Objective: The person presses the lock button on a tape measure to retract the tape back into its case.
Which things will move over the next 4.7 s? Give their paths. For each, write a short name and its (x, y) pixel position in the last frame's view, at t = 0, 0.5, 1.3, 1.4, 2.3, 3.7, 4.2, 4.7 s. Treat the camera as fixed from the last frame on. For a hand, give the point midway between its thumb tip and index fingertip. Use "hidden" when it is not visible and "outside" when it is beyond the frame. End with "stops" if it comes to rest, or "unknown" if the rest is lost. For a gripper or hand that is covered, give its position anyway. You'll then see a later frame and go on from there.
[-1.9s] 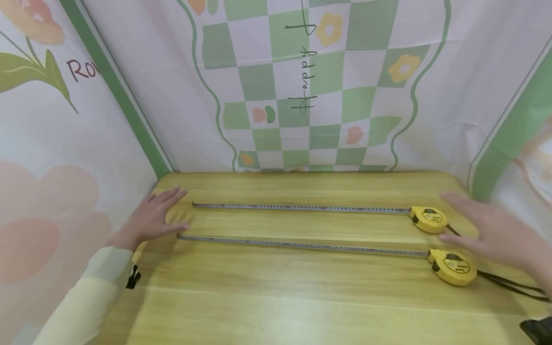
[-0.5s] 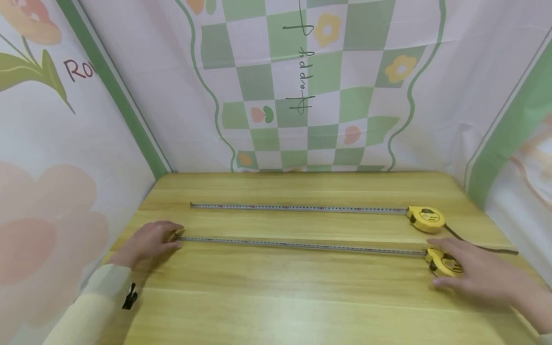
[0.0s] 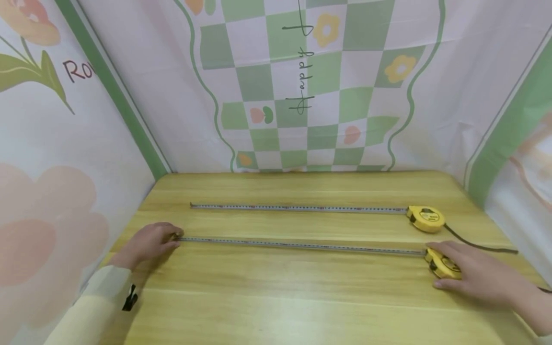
yellow tape measure: (444, 265) (443, 265) (445, 263) (445, 262) (456, 242) (466, 221) (465, 216) (465, 215)
left hand: (193, 239) (191, 240) (189, 239) (190, 238) (193, 228) (192, 209) stops
right hand: (440, 263) (439, 263) (442, 262) (444, 260) (457, 241) (459, 222) (465, 224) (465, 227)

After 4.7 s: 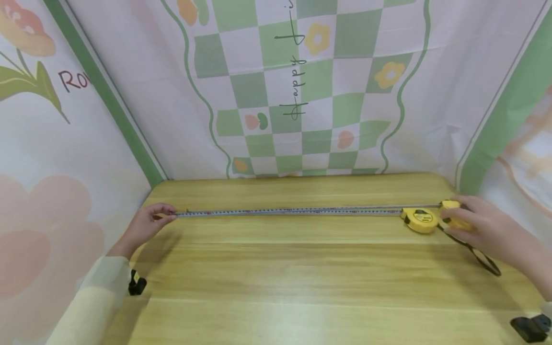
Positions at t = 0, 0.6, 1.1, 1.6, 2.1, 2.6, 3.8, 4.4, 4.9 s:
yellow tape measure: (455, 215) (455, 216) (452, 219) (451, 220) (448, 219) (451, 220) (450, 221) (446, 220) (442, 219)
left hand: (188, 214) (188, 213) (192, 214) (195, 215) (198, 214) (199, 213) (204, 211) (208, 211) (212, 210)
right hand: (456, 226) (458, 233) (449, 220) (453, 220) (450, 219) (451, 220) (450, 220) (445, 219) (441, 218)

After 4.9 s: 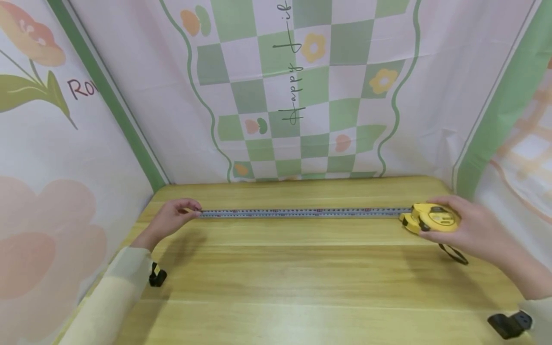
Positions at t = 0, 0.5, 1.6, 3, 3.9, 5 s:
yellow tape measure: (436, 218) (433, 217) (429, 219) (418, 216) (412, 217) (409, 217)
left hand: (212, 212) (213, 212) (218, 211) (226, 210) (231, 210) (236, 210)
right hand: (436, 218) (434, 215) (432, 216) (420, 214) (415, 215) (412, 215)

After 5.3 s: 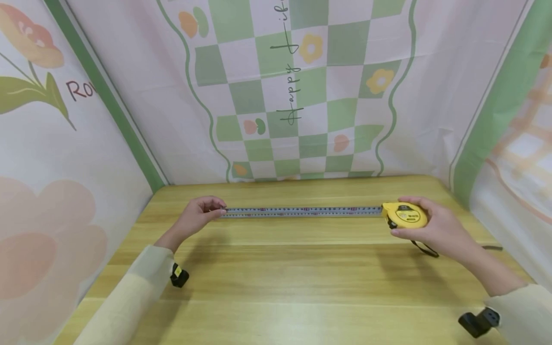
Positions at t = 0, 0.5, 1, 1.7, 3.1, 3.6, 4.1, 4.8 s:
yellow tape measure: (405, 216) (406, 216) (404, 217) (402, 218) (400, 219) (398, 219) (395, 220) (394, 219)
left hand: (236, 210) (240, 210) (243, 211) (244, 213) (249, 214) (250, 214) (252, 214) (256, 213)
right hand: (408, 214) (408, 214) (406, 215) (405, 216) (402, 218) (399, 217) stops

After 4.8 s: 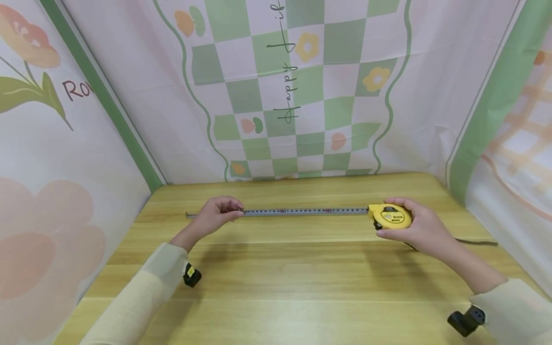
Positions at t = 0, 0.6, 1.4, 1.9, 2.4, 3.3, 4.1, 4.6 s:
yellow tape measure: (391, 217) (390, 216) (385, 216) (384, 217) (382, 217) (377, 219) (373, 221) (371, 222)
left hand: (254, 211) (258, 212) (261, 211) (263, 211) (264, 212) (269, 214) stops
right hand: (392, 215) (391, 216) (387, 215) (385, 215) (384, 216) (379, 217) (375, 219) (373, 219)

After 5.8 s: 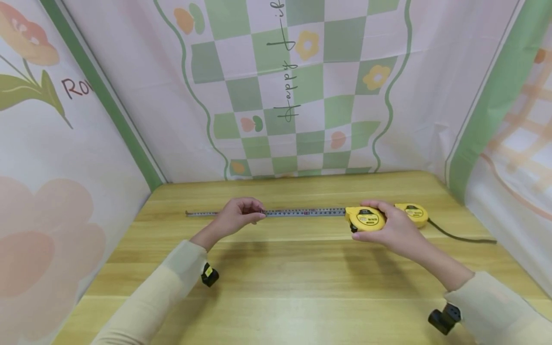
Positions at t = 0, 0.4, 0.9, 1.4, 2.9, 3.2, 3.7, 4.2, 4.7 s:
yellow tape measure: (367, 219) (365, 220) (364, 220) (362, 221) (357, 221) (356, 222) (354, 223) stops
left hand: (276, 214) (279, 214) (281, 215) (282, 216) (288, 217) (289, 217) (289, 218) (292, 219) (295, 220)
right hand: (368, 218) (367, 218) (366, 220) (364, 220) (360, 222) (358, 223) (356, 224) stops

